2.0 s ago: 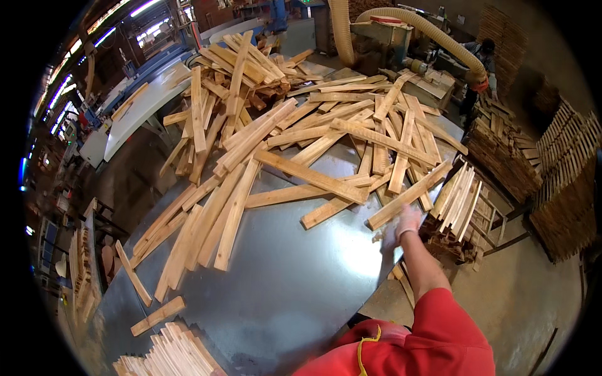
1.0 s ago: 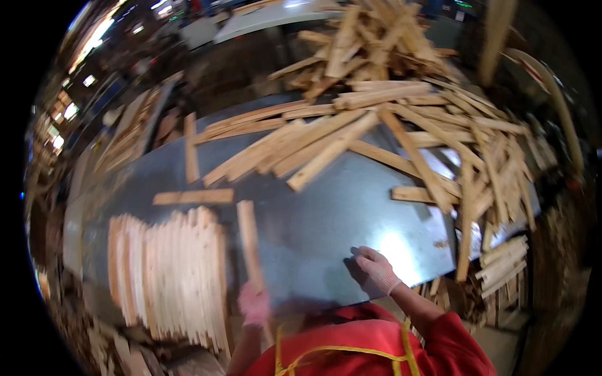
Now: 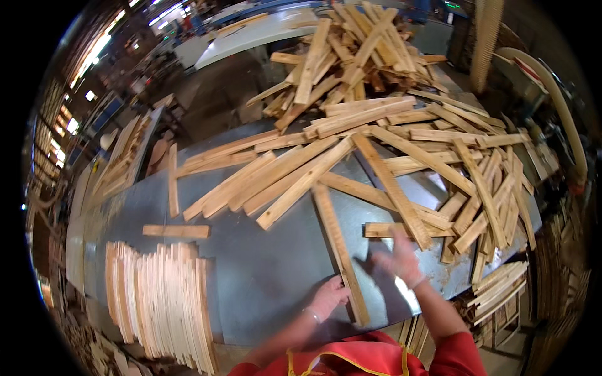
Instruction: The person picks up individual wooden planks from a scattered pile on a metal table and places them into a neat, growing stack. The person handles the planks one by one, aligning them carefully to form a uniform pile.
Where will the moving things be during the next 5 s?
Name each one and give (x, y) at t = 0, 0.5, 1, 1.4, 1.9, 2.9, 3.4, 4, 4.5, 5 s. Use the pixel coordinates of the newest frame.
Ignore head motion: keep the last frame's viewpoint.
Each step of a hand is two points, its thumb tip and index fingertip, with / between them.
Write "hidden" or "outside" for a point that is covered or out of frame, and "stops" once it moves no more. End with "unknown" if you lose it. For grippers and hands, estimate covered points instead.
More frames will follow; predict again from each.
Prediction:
brown wooden plank: (340, 254) (326, 265) (326, 265) (326, 265) (326, 265) hidden hidden hidden hidden hidden
wooden plank: (391, 190) (366, 232) (259, 289) (219, 299) (211, 309) hidden hidden hidden hidden hidden
wooden plank: (372, 196) (334, 223) (251, 280) (214, 294) (205, 308) hidden hidden hidden hidden hidden
pale wooden plank: (306, 183) (306, 183) (306, 183) (306, 183) (298, 212) hidden hidden hidden hidden hidden
wooden plank: (404, 229) (404, 229) (404, 229) (404, 229) (404, 229) (416, 247) (387, 270) (287, 285) (234, 303) (234, 303)
wooden plank: hidden hidden hidden hidden hidden (442, 216) (442, 216) (400, 252) (227, 310) (233, 306)
left hand: (352, 290)/(353, 283) (316, 307)/(310, 294) (268, 309)/(256, 293) (226, 330)/(211, 317) (258, 320)/(242, 304) (184, 322)/(174, 312) (332, 315)/(322, 287) (257, 329)/(249, 320) (217, 369)/(215, 370) (202, 374)/(206, 370)
right hand: (376, 257)/(393, 230) (362, 253)/(381, 224) (264, 338)/(270, 311) (288, 237)/(292, 216) (320, 243)/(325, 223) (368, 266)/(370, 245) (392, 239)/(393, 226) (396, 259)/(394, 258) (224, 325)/(232, 315) (274, 300)/(283, 288)

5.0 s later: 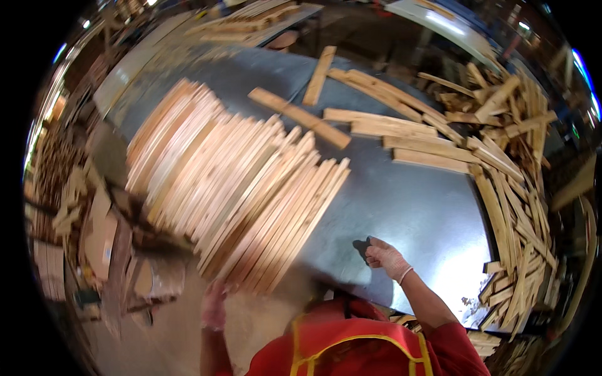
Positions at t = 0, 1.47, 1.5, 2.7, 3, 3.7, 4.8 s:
wooden plank: (431, 161) (361, 223) (357, 221) hidden hidden hidden hidden
wooden plank: hidden (477, 201) (477, 201) (440, 228) (401, 215) (329, 218) hidden
wooden plank: hidden (432, 214) (432, 214) (451, 226) (415, 232) (414, 235) (404, 229)
wooden plank: hidden (484, 248) (484, 248) (484, 248) (484, 248) (483, 249) (388, 239)
wooden plank: hidden hidden hidden (503, 231) (503, 231) (503, 231) (447, 238)
left hand: (216, 282)/(222, 278) (333, 268)/(323, 252) (332, 268)/(323, 254) (406, 254)/(399, 233) (360, 236)/(354, 231) (375, 257)/(374, 231) (382, 234)/(389, 244)
right hand: (369, 248)/(371, 241) (350, 243)/(347, 238) (342, 242)/(339, 236) (392, 245)/(393, 240) (352, 274)/(347, 261) (481, 245)/(486, 236) (440, 254)/(440, 250)

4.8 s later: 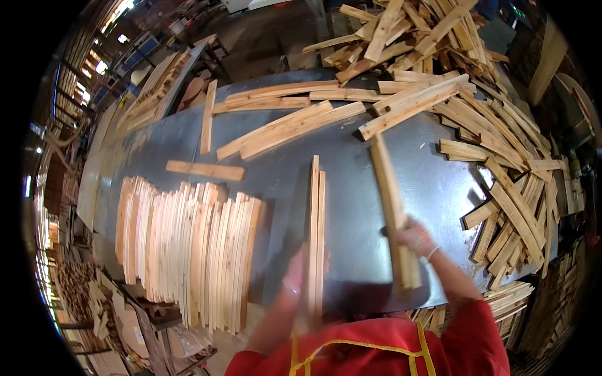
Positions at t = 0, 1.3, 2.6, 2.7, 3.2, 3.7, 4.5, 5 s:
wooden plank: (520, 207) (485, 212) (254, 254) (257, 248) hidden hidden hidden hidden
wooden plank: hidden (521, 227) (521, 227) (521, 227) (502, 237) (436, 244) (315, 231) (268, 265)
wooden plank: hidden (523, 203) (523, 203) (523, 203) (501, 219) (455, 264) (431, 218) (431, 218)
left hand: (307, 242)/(324, 246) (245, 279)/(228, 265) (255, 276)/(245, 261) (271, 275)/(254, 256) (366, 274)/(362, 240) (358, 260)/(360, 242) (313, 279)/(311, 274) (323, 266)/(301, 244)
right hand: (392, 233)/(396, 225) (483, 201)/(499, 196) (403, 219)/(402, 214) (465, 200)/(478, 183) (480, 233)/(479, 210) (421, 277)/(422, 249) (372, 239)/(379, 214) (400, 170)/(402, 161)

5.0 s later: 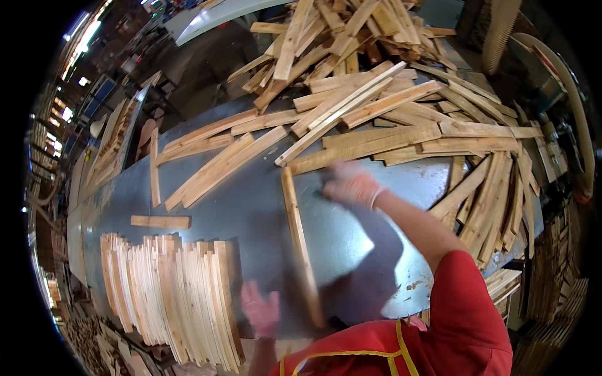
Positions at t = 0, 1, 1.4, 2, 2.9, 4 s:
wooden plank: (301, 244) (256, 275) (235, 288) hidden hidden hidden
reddish wooden plank: (468, 145) (468, 145) (468, 145) (469, 166) (347, 271) (245, 300)
wooden plank: hidden (473, 173) (473, 173) (473, 173) (473, 173) (248, 285)
left hand: (276, 297)/(250, 281) (272, 312)/(254, 300) (246, 324)/(226, 315) (305, 315)/(286, 297) (337, 337)/(327, 307) (275, 326)/(263, 317)
right hand: (327, 194)/(333, 180) (285, 316)/(285, 303) (412, 184)/(411, 188) (435, 176)/(433, 174) (336, 334)/(331, 329) (277, 289)/(280, 273)

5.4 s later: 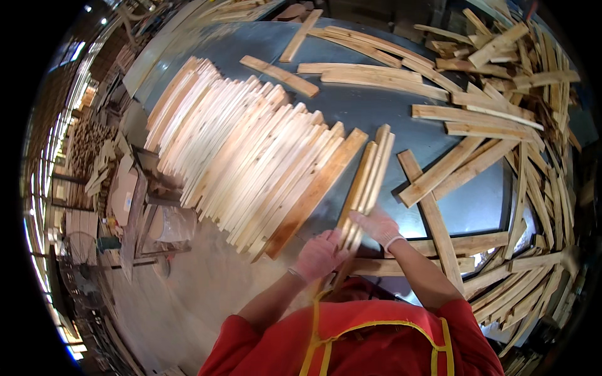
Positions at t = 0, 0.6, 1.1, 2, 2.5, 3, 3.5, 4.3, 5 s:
wooden plank: (367, 193) (336, 191) (325, 201) hidden hidden hidden hidden hidden hidden
wooden plank: (432, 218) (432, 218) (438, 214) (346, 195) hidden hidden hidden hidden hidden
wooden plank: (442, 170) (442, 170) (442, 170) (442, 170) (460, 150) (479, 151) (418, 196) (343, 208) hidden
wooden plank: (473, 169) (473, 169) (473, 169) (473, 169) (473, 169) (490, 155) (429, 198) (352, 207) hidden
wooden plank: (518, 199) (518, 199) (518, 199) (518, 199) (507, 187) (515, 180) (470, 218) (355, 215) hidden
brown wooden plank: (461, 245) (461, 245) (461, 245) (461, 245) (461, 245) (461, 245) (461, 245) (439, 232) (420, 233)
brown wooden plank: (400, 267) (400, 267) (400, 267) (400, 267) (400, 267) (400, 267) (400, 267) (400, 267) (425, 244)
wooden plank: hidden hidden hidden hidden (516, 234) (516, 234) (516, 234) (508, 204) (493, 239)
left hand: (344, 252)/(338, 231) (302, 246)/(301, 223) (373, 270)/(388, 252) (311, 248)/(309, 223) (384, 191)/(395, 164) (430, 174)/(439, 144) (376, 246)/(384, 230) (367, 254)/(377, 232) (369, 281)/(377, 255)
right hand: (350, 216)/(364, 203) (327, 212)/(340, 195) (446, 227)/(446, 205) (343, 221)/(345, 213) (472, 228)/(493, 220) (480, 212)/(499, 202) (434, 249)/(440, 233) (490, 230)/(505, 220) (467, 259)/(484, 244)

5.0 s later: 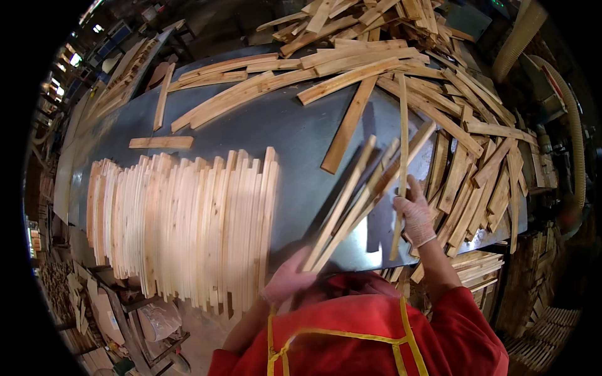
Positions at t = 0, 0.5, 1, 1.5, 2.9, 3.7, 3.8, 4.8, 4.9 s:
brown wooden plank: (339, 207) (275, 226) hidden hidden hidden hidden hidden hidden hidden
brown wooden plank: (356, 211) (282, 225) hidden hidden hidden hidden hidden hidden hidden
wooden plank: (403, 169) (287, 217) (282, 215) hidden hidden hidden hidden hidden hidden
reddish wooden plank: (349, 124) (349, 124) (349, 124) (373, 158) hidden hidden hidden hidden hidden
wooden plank: (435, 113) (435, 113) (435, 113) (427, 163) hidden hidden hidden hidden hidden
wooden plank: (500, 132) (500, 132) (500, 132) (500, 132) (438, 111) (330, 241) (289, 269) (287, 241) (287, 234)
left hand: (317, 275)/(312, 248) (294, 296)/(278, 274) (329, 197)/(319, 174) (333, 240)/(327, 209) (352, 244)/(341, 216) (266, 308)/(248, 305) (253, 318)/(241, 321) (305, 276)/(283, 254) (303, 282)/(281, 259)
right hand: (396, 201)/(409, 177) (293, 266)/(291, 256) (431, 152)/(436, 130) (416, 194)/(417, 179) (440, 130)/(434, 107) (343, 239)/(354, 226) (316, 259)/(317, 241) (325, 228)/(321, 203) (324, 225)/(325, 200)

